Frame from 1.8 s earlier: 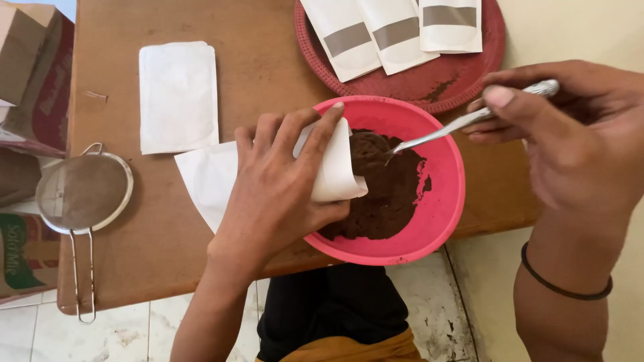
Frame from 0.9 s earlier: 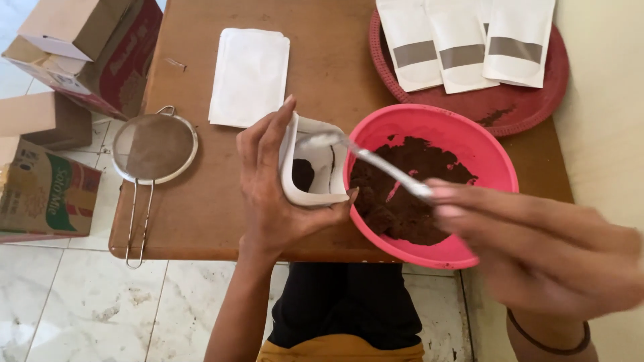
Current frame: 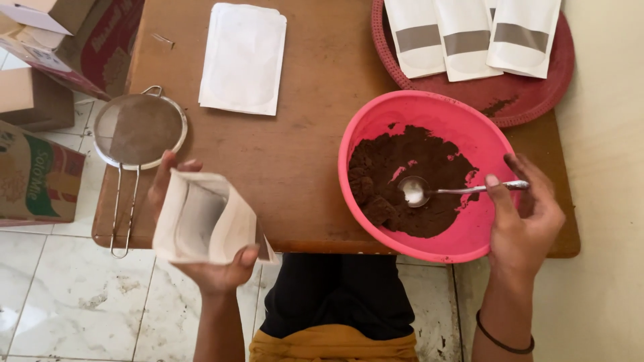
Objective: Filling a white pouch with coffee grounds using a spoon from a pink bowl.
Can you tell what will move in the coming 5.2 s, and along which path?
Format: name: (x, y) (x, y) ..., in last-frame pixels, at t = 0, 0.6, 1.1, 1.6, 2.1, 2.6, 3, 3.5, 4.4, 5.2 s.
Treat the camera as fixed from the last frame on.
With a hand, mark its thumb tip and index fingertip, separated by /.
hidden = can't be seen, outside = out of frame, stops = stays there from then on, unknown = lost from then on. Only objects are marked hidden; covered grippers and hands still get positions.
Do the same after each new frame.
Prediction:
white pouch with window: (208, 221) (105, 356) outside (406, 268) (436, 167) (417, 156) (444, 131) (421, 137) (409, 148) (417, 167)
metal spoon: (458, 190) (356, 186) (296, 183) (289, 177) stops
pink bowl of coffee grounds: (430, 176) (319, 174) (252, 169) (235, 164) stops
left hand: (253, 252)/(177, 170) (208, 328)/(96, 242) outside/(65, 304) (396, 330)/(405, 232) (427, 217)/(419, 176) (411, 190)/(402, 181) (408, 188)/(403, 179) (405, 186)/(398, 177) (396, 174)/(394, 183) (409, 188)/(398, 179)
right hand: (490, 175)/(511, 157) (369, 176)/(393, 148) (297, 176)/(332, 138) (407, 268)/(408, 233) (414, 224)/(424, 202) (407, 207)/(413, 191) (412, 201)/(424, 180) (406, 191)/(410, 170) (414, 187)/(413, 184) (411, 194)/(416, 180)

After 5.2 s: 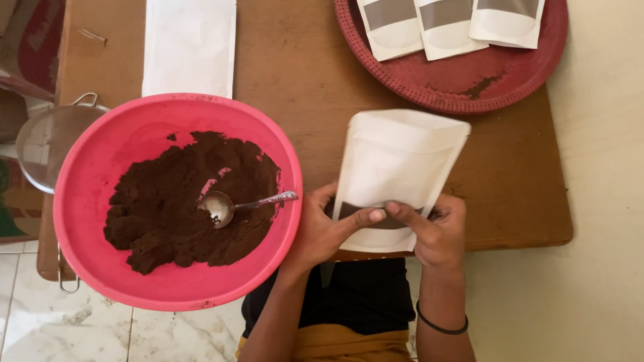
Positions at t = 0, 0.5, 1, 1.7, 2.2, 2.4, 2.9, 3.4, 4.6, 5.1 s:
white pouch with window: (394, 179) (386, 188) (382, 202) (382, 218) (384, 238) (383, 240) (382, 245) (379, 242) (382, 237) (381, 233)
left hand: (384, 211)/(373, 196) (387, 204)/(374, 200) (386, 200)/(372, 209) (391, 206)/(376, 207) (390, 206)/(375, 217) (396, 207)/(378, 214) (393, 206)/(377, 218) (389, 206)/(375, 208) (384, 203)/(368, 198) (366, 194)/(356, 190)
right hand: (391, 205)/(396, 189) (383, 206)/(390, 192) (386, 207)/(391, 195) (388, 209)/(396, 202) (390, 207)/(397, 205) (391, 208)/(398, 207) (392, 208)/(396, 206) (389, 208)/(393, 204) (400, 203)/(407, 201) (416, 196)/(418, 195)

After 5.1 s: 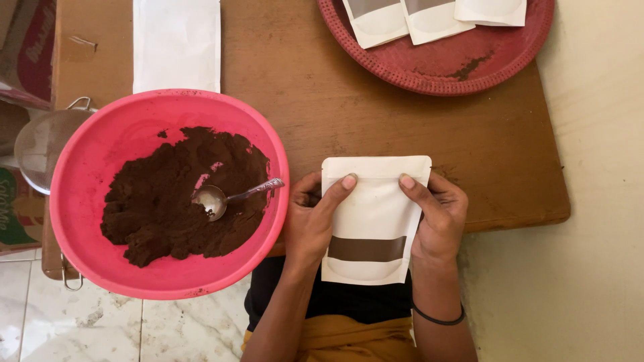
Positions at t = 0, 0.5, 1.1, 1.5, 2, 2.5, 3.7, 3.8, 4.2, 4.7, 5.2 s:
white pouch with window: (371, 219) (378, 214) (392, 200) (392, 202) (386, 216) (390, 202) (378, 162) (376, 158) (391, 145) (398, 134) (389, 126)
left hand: (354, 181)/(345, 178) (339, 168)/(343, 170) (325, 148)/(331, 131) (342, 154)/(351, 150) (402, 192)/(392, 185) (363, 165)/(367, 176) (376, 175)/(364, 184) (362, 165)/(360, 180) (382, 192)/(364, 177) (389, 195)/(373, 191) (340, 171)/(351, 199)
right hand: (404, 181)/(407, 179) (422, 176)/(422, 182) (441, 167)/(439, 169) (436, 172)/(435, 173) (401, 184)/(410, 179) (429, 167)/(438, 171) (369, 184)/(386, 175) (386, 173)/(393, 171) (382, 186)/(397, 173) (430, 167)/(412, 177) (425, 167)/(412, 181)

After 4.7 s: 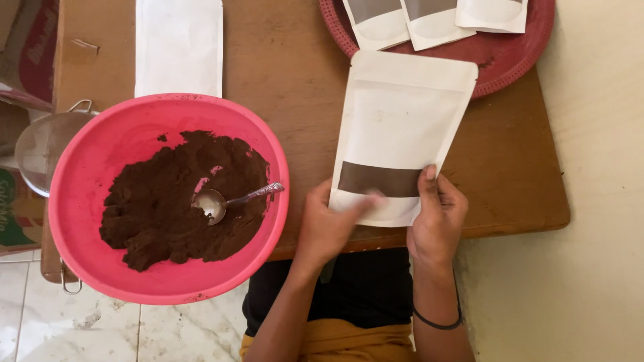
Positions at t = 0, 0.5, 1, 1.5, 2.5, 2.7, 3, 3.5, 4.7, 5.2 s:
white pouch with window: (399, 139) (389, 131) (386, 119) (397, 107) (384, 124) (389, 123) (397, 143) (392, 153) (388, 198) (374, 215)
left hand: (389, 200)/(373, 195) (340, 176)/(351, 203) (339, 178)/(352, 188) (355, 174)/(358, 165) (396, 211)/(373, 191) (368, 181)/(365, 201) (395, 215)/(374, 190) (392, 212)/(371, 191) (398, 226)/(375, 210) (387, 224)/(361, 212)
right hand: (430, 172)/(412, 181) (425, 172)/(412, 185) (415, 184)/(410, 187) (406, 186)/(412, 172) (394, 200)/(399, 186) (419, 185)/(403, 175) (389, 202)/(403, 183) (391, 206)/(402, 184) (385, 216)/(402, 193) (386, 220)/(393, 205)

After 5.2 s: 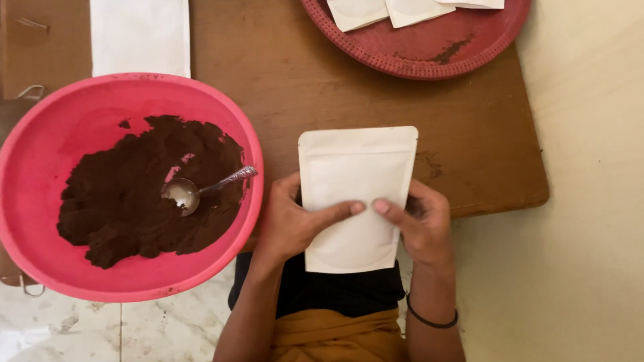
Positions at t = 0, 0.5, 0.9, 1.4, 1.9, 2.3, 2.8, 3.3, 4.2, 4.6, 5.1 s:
white pouch with window: (355, 199) (346, 208) (364, 239) (373, 252) (371, 235) (368, 223) (369, 216) (371, 211) outside outside outside
left hand: (368, 208)/(341, 196) (368, 200)/(334, 171) (377, 202)/(357, 215) (379, 222)/(360, 229) (363, 199)/(350, 200) (357, 181)/(345, 178) (337, 171)/(334, 175) (352, 132)/(362, 131) (371, 12)/outside (371, 18)/(356, 22) (376, 27)/(362, 10)
right hand: (368, 204)/(375, 189) (374, 202)/(373, 193) (378, 200)/(390, 205) (395, 215)/(403, 222) (399, 198)/(410, 200) (403, 184)/(411, 184) (422, 181)/(421, 185) (383, 265)/(349, 246) (450, 17)/outside (418, 15)/outside (415, 27)/(426, 11)

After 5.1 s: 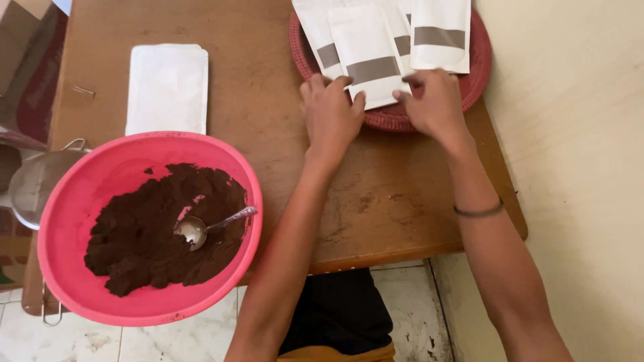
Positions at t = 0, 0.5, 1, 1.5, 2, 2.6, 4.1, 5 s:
pink bowl of coffee grounds: (150, 228) (150, 228) (150, 228) (148, 247) (261, 216) (309, 215) stops
flat empty white pouch: (167, 90) (167, 90) (167, 90) (167, 90) (167, 90) (167, 90) (175, 94) (173, 221)
left hand: (361, 93)/(349, 80) (364, 129)/(345, 110) (401, 276)/(395, 237) (56, 335)/(8, 325) (146, 299)/(118, 277) (159, 250)/(154, 226) (142, 154)/(89, 120) (200, 298)/outside
right hand: (394, 92)/(403, 79) (395, 140)/(399, 133) (347, 161)/(347, 144) (252, 189)/(248, 178) (341, 179)/(339, 160) (439, 170)/(444, 156) (164, 167)/(198, 139) (189, 302)/(206, 323)

